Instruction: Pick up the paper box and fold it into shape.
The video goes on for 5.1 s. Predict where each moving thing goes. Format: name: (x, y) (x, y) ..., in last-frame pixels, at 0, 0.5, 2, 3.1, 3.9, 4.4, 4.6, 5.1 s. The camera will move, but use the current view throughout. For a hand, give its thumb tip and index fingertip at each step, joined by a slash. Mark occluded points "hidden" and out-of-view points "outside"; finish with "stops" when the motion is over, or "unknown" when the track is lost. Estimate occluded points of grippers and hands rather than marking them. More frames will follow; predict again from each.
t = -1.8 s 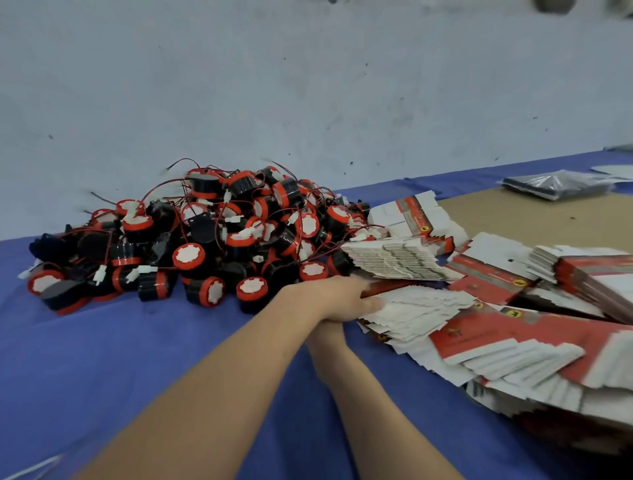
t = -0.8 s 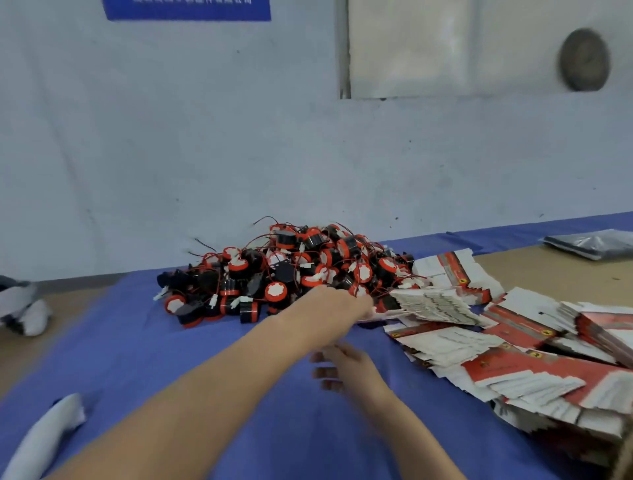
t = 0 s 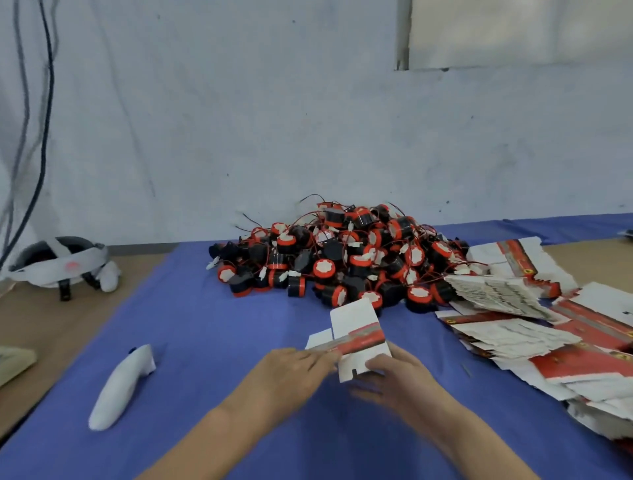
red and white paper box: (353, 339) (334, 331) (355, 323) (339, 359) (325, 350) (318, 368) (320, 371) (322, 371)
left hand: (301, 404)/(329, 370) (315, 373)/(325, 320) (334, 364)/(348, 325) (354, 404)/(329, 314) (339, 338)/(329, 308) (313, 350)/(317, 325) (308, 360)/(310, 346) (317, 355)/(321, 330)
right hand: (365, 367)/(347, 347) (353, 374)/(326, 351) (339, 344)/(364, 294) (347, 355)/(329, 324) (344, 331)/(324, 313) (327, 341)/(317, 329) (314, 361)/(317, 323) (303, 391)/(311, 326)

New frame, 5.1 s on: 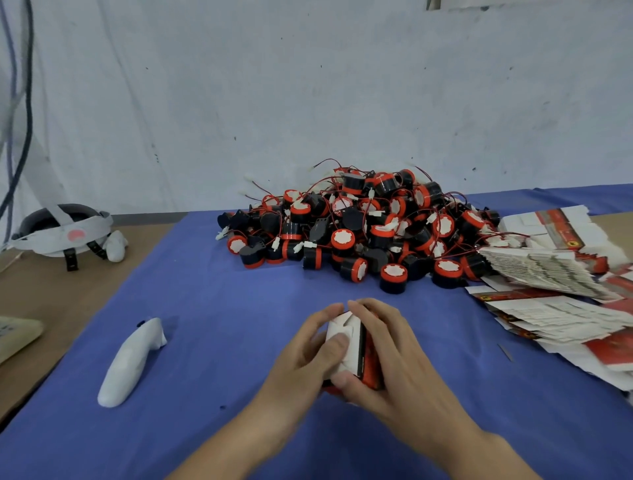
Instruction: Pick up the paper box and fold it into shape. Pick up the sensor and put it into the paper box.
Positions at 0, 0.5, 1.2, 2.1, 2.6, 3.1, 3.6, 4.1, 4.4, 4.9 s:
red and white paper box: (351, 354) (349, 350) (339, 343) (364, 347) stops
round red and black wired sensor: (343, 241) (343, 241) (343, 241) (343, 241) (345, 240) (288, 206) (338, 263) (351, 322) (345, 329) (361, 304)
left hand: (345, 336)/(348, 307) (344, 340)/(355, 314) (339, 338)/(334, 294) (340, 253)/(339, 242) (355, 258)/(340, 247) (280, 203)/(280, 195) (331, 273)/(333, 259) (294, 301)/(310, 268) (321, 300)/(328, 294) (327, 299)/(342, 306)
right hand: (335, 380)/(341, 304) (329, 385)/(349, 294) (340, 385)/(348, 298) (380, 386)/(391, 311) (435, 300)/(438, 270) (424, 272)/(430, 255) (357, 280)/(355, 248) (341, 331)/(332, 292) (333, 334)/(347, 282) (370, 307)/(377, 279)

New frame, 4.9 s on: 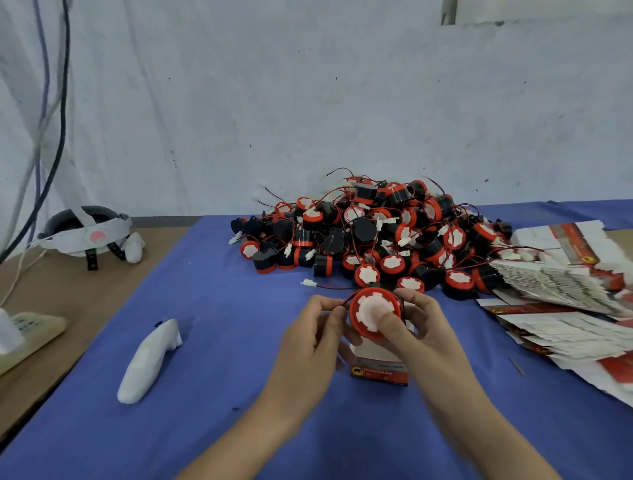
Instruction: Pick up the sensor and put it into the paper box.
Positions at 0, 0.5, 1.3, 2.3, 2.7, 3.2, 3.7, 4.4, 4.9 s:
red and white paper box: (377, 362) (377, 362) (377, 362) (368, 336) (348, 336) (352, 348) (359, 354) (357, 358) (355, 360)
round red and black wired sensor: (375, 313) (392, 305) (371, 310) (357, 328) (347, 335) (352, 351) (355, 356) stops
left hand: (341, 306)/(355, 314) (344, 320)/(352, 319) (343, 296)/(367, 303) (344, 309)/(353, 325) (335, 317)/(336, 337) (307, 364)/(327, 315) (299, 379)/(321, 363) (304, 386)/(331, 366) (311, 363)/(347, 338)
right hand: (385, 316)/(391, 289) (403, 299)/(398, 274) (380, 308)/(375, 287) (363, 364)/(375, 310) (344, 367)/(366, 308) (352, 390)/(382, 313) (356, 386)/(374, 361) (355, 377)/(354, 353) (356, 379)/(356, 360)

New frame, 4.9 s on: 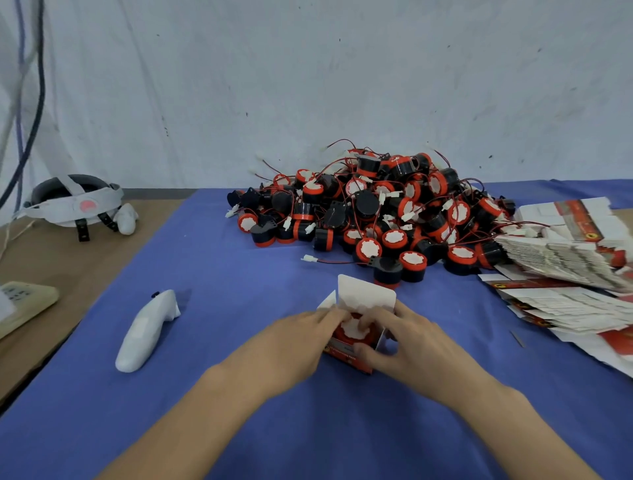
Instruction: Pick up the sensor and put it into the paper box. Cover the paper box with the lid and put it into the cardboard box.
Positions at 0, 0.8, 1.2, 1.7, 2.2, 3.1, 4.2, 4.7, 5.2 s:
red and white paper box: (358, 332) (359, 332) (361, 332) (356, 321) (353, 331) (351, 343) (351, 345) stops
left hand: (314, 334)/(350, 310) (330, 344)/(336, 338) (341, 337)/(345, 327) (362, 338)/(378, 315) (326, 318)/(346, 308) (329, 341)/(328, 340) (337, 347)/(345, 326) (333, 344)/(347, 327) (323, 344)/(337, 336)
right hand: (359, 349)/(359, 331) (361, 349)/(360, 322) (367, 347)/(368, 308) (361, 350)/(376, 300) (362, 348)/(377, 316) (367, 360)/(359, 336) (367, 352)/(350, 326) (370, 344)/(350, 326) (370, 351)/(356, 335)

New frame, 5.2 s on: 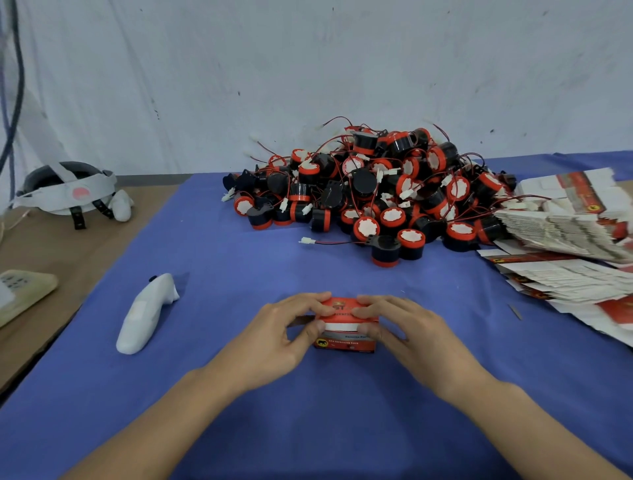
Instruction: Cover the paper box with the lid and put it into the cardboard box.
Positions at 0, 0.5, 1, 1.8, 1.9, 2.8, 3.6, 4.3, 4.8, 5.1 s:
red and white paper box: (345, 325) (346, 325) (349, 325) (350, 325) (351, 324) (352, 317) (362, 295) outside hidden hidden
left hand: (320, 322)/(334, 313) (329, 332)/(330, 325) (341, 337)/(356, 318) (332, 343)/(349, 311) (336, 344)/(352, 308) (334, 285)/(334, 283) (345, 274)/(359, 274) outside outside (382, 270)/(381, 261)
right hand: (366, 326)/(353, 312) (370, 338)/(346, 310) (370, 343)/(361, 309) (359, 357)/(351, 322) (359, 350)/(355, 319) (357, 322)/(362, 308) (385, 266)/(365, 273) outside outside (412, 260)/(417, 246)

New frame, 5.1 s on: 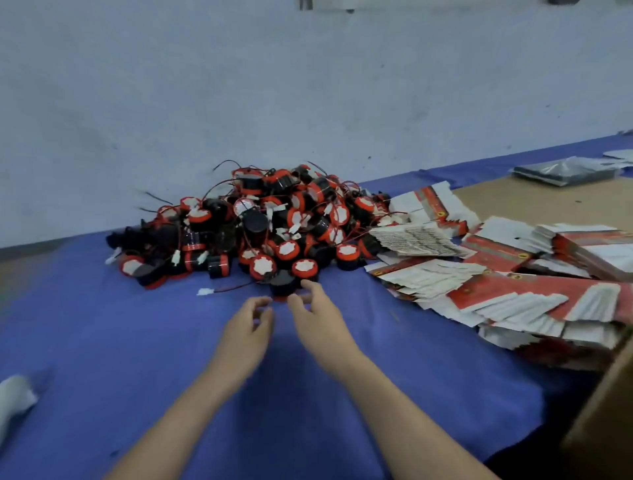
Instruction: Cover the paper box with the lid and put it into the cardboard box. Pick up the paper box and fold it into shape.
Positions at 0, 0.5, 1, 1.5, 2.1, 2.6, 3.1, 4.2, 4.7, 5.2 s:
red and white paper box: (398, 265) (398, 265) (392, 272) (372, 272) (344, 312) (323, 322) (273, 330) (244, 315) (257, 348) (237, 356)
small bunch of flat red and white paper boxes: hidden hidden (404, 266) (386, 265) (368, 284) (360, 288) stops
left hand: (271, 308)/(272, 299) (256, 335)/(267, 324) (258, 335)/(271, 327) (258, 335)/(271, 326) (258, 336)/(271, 326) (270, 344)/(280, 329) (261, 350)/(273, 341) (212, 319)/(213, 350) (270, 380)/(226, 285) (239, 342)/(199, 280)
right hand: (293, 293)/(300, 278) (337, 291)/(333, 273) (399, 284)/(400, 282) (372, 277)/(378, 281) (341, 337)/(329, 318) (324, 330)/(306, 329) (283, 347)/(260, 336) (259, 328)/(265, 268) (252, 303)/(236, 291) (238, 323)/(217, 300)

